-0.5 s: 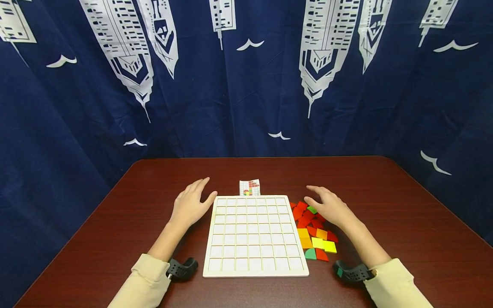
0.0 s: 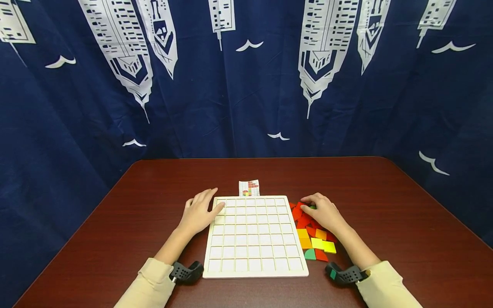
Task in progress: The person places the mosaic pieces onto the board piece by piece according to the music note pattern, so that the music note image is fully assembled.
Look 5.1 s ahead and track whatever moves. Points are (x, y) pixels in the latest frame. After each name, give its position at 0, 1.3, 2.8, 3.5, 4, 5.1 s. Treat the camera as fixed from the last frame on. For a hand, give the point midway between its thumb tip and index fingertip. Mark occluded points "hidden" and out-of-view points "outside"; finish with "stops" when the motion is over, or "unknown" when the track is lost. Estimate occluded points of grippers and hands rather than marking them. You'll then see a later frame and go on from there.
red square mosaic tile: (301, 206) (303, 205) (267, 192) (254, 197) (251, 200) (251, 202)
right hand: (306, 203) (308, 205) (273, 190) (259, 197) stops

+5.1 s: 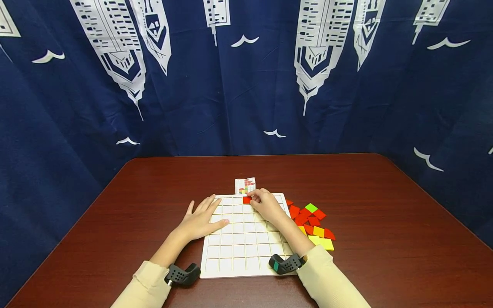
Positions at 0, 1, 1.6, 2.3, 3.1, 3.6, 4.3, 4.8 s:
right hand: (254, 199) (291, 197) (292, 200) (291, 200) (292, 200) (292, 200) (292, 199) (288, 196)

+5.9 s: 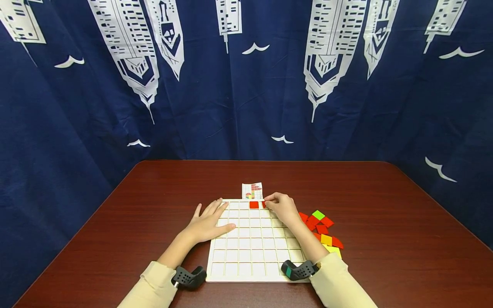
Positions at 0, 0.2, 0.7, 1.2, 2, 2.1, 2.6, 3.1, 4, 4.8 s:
right hand: (269, 202) (269, 202) (269, 204) (269, 205) (280, 203) (284, 203) (303, 209) (306, 215) (307, 214) (309, 209)

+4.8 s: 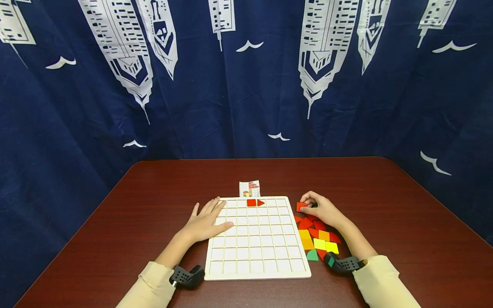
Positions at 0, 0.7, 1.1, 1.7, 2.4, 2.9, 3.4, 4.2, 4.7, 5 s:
red square mosaic tile: (301, 207) (283, 200) (263, 204) (256, 209) (251, 209) stops
right hand: (305, 206) (287, 199) (269, 203) (260, 206) (255, 208) (256, 209) (255, 210) (259, 209) (277, 207) (294, 209)

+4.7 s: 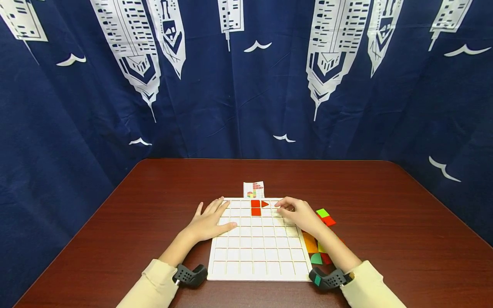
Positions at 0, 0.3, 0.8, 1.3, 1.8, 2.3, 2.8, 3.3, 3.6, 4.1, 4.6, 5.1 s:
red square mosaic tile: (317, 219) (317, 219) (317, 219) (316, 217) (318, 215) (319, 213) (319, 211) (318, 208) (315, 204) (295, 202) (277, 205) (267, 207)
right hand: (281, 209) (299, 211) (317, 216) (319, 218) (319, 216) (320, 215) (320, 214) (319, 209) (316, 205) (296, 203) (279, 205) (271, 208)

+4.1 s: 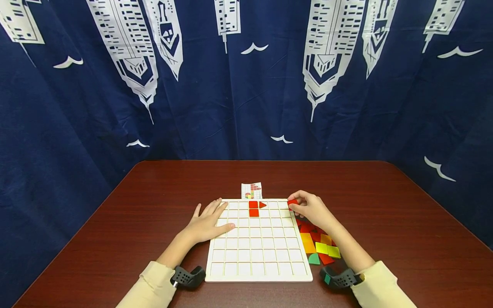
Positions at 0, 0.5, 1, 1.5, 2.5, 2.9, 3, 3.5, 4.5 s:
red square mosaic tile: (293, 203) (274, 205) (265, 208) (265, 210) stops
right hand: (294, 204) (276, 205) (269, 208) (269, 208) (270, 210) (269, 211) (269, 211) (274, 210) (303, 221)

